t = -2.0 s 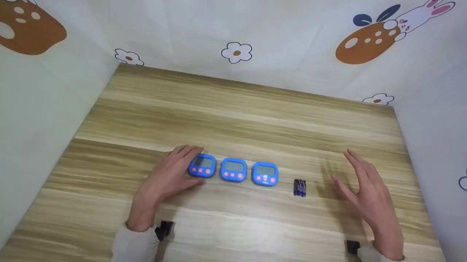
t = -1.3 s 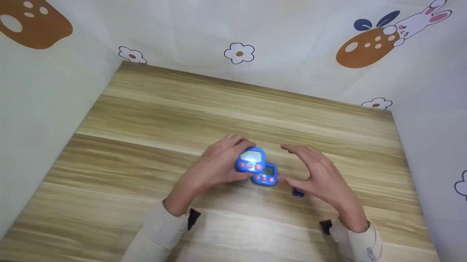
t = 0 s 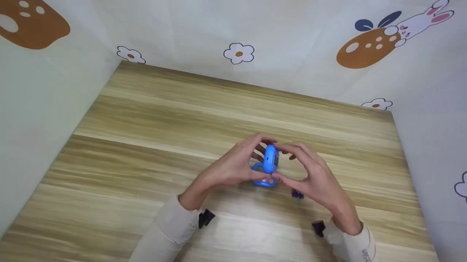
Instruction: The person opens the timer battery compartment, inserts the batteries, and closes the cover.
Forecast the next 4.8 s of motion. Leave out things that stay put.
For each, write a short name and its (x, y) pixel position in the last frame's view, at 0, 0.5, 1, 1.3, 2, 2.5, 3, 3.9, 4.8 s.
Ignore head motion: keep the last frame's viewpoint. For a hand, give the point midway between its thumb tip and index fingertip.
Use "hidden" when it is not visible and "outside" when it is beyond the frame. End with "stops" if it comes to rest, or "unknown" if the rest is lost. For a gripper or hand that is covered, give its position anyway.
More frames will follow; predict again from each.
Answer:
blue battery cover: hidden (274, 168) (277, 166) (278, 165) (278, 166) (279, 165) (280, 165) (284, 166) (285, 171)
right hand: (274, 164) (279, 165) (282, 164) (279, 168) (277, 169) (278, 168) (279, 169) stops

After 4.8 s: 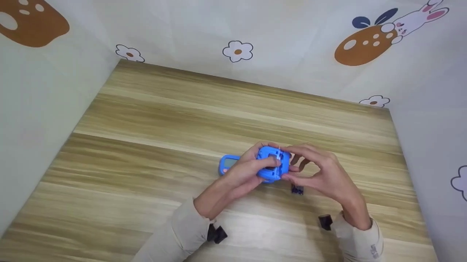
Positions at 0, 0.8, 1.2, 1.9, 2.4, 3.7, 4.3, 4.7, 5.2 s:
blue battery cover: (285, 164) (313, 184) (312, 185) (310, 186) (310, 186) (310, 186) (310, 186) (311, 182) (307, 180)
dark AAA battery: (293, 188) (293, 188) (293, 188) (291, 183) (288, 163) (279, 154) (276, 157) (278, 159) (281, 161)
left hand: (276, 158) (263, 160) (264, 163) (263, 166) (272, 158) (276, 154) (274, 156) (276, 159) (278, 160)
right hand: (281, 166) (308, 187) (306, 188) (290, 187) (289, 168) (281, 160) (298, 166) (307, 183) (307, 185)

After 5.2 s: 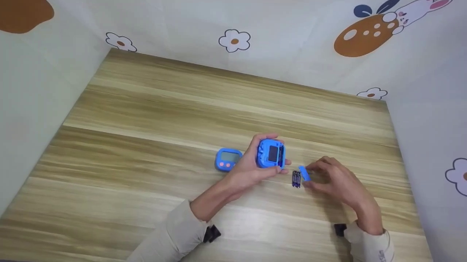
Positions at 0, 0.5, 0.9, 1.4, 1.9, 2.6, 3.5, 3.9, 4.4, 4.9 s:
blue battery cover: (304, 173) (306, 173) (310, 175) (311, 178) (306, 174) (287, 157) stops
right hand: (304, 178) (308, 178) (307, 179) (308, 182) (305, 176) (286, 161) stops

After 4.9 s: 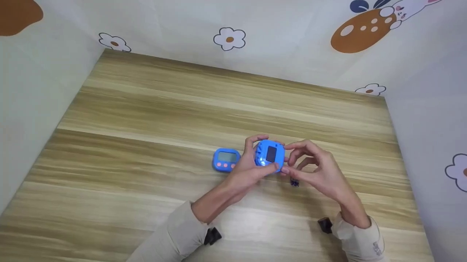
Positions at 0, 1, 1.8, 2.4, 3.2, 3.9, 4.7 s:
blue digital timer: (269, 155) (274, 161) (274, 162) (275, 159) (220, 161) (191, 161) (194, 158)
blue digital timer: (226, 160) (226, 160) (226, 160) (226, 160) (226, 160) (226, 160) (236, 157)
blue battery cover: (280, 157) (275, 169) (275, 171) hidden hidden hidden hidden
left hand: (271, 154) (272, 164) (274, 165) (271, 161) (218, 162) (193, 161) (227, 161)
right hand: (283, 161) (280, 163) (278, 163) (280, 163) (225, 162) (201, 161) (239, 162)

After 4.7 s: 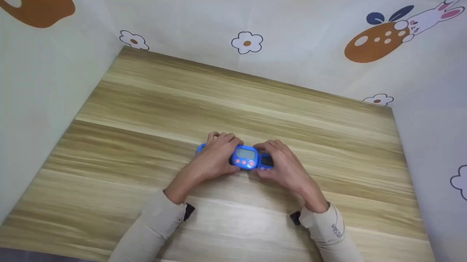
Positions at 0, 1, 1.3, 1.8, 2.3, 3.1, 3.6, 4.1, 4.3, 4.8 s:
blue digital timer: (245, 157) (286, 151) (285, 150) (283, 146) (286, 142) (282, 147) stops
blue battery cover: hidden hidden hidden (289, 154) (296, 148) stops
left hand: (239, 160) (284, 152) (286, 153) (289, 150) (284, 145) (290, 150) (291, 142) stops
right hand: (251, 162) (297, 155) (296, 154) (295, 153) (301, 148) (294, 153) stops

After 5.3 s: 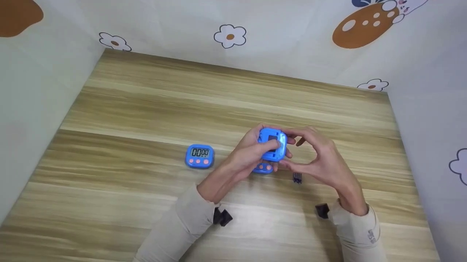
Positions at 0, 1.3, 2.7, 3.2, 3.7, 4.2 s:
blue digital timer: (272, 144) (273, 135) (280, 146) (275, 134) (273, 134) (269, 133)
blue battery cover: (283, 146) (311, 178) stops
dark AAA battery: (300, 178) (300, 178) (292, 151) (285, 135) (283, 136) (279, 133)
right hand: (280, 150) (306, 181) (291, 154) (287, 140) (284, 140) (305, 164)

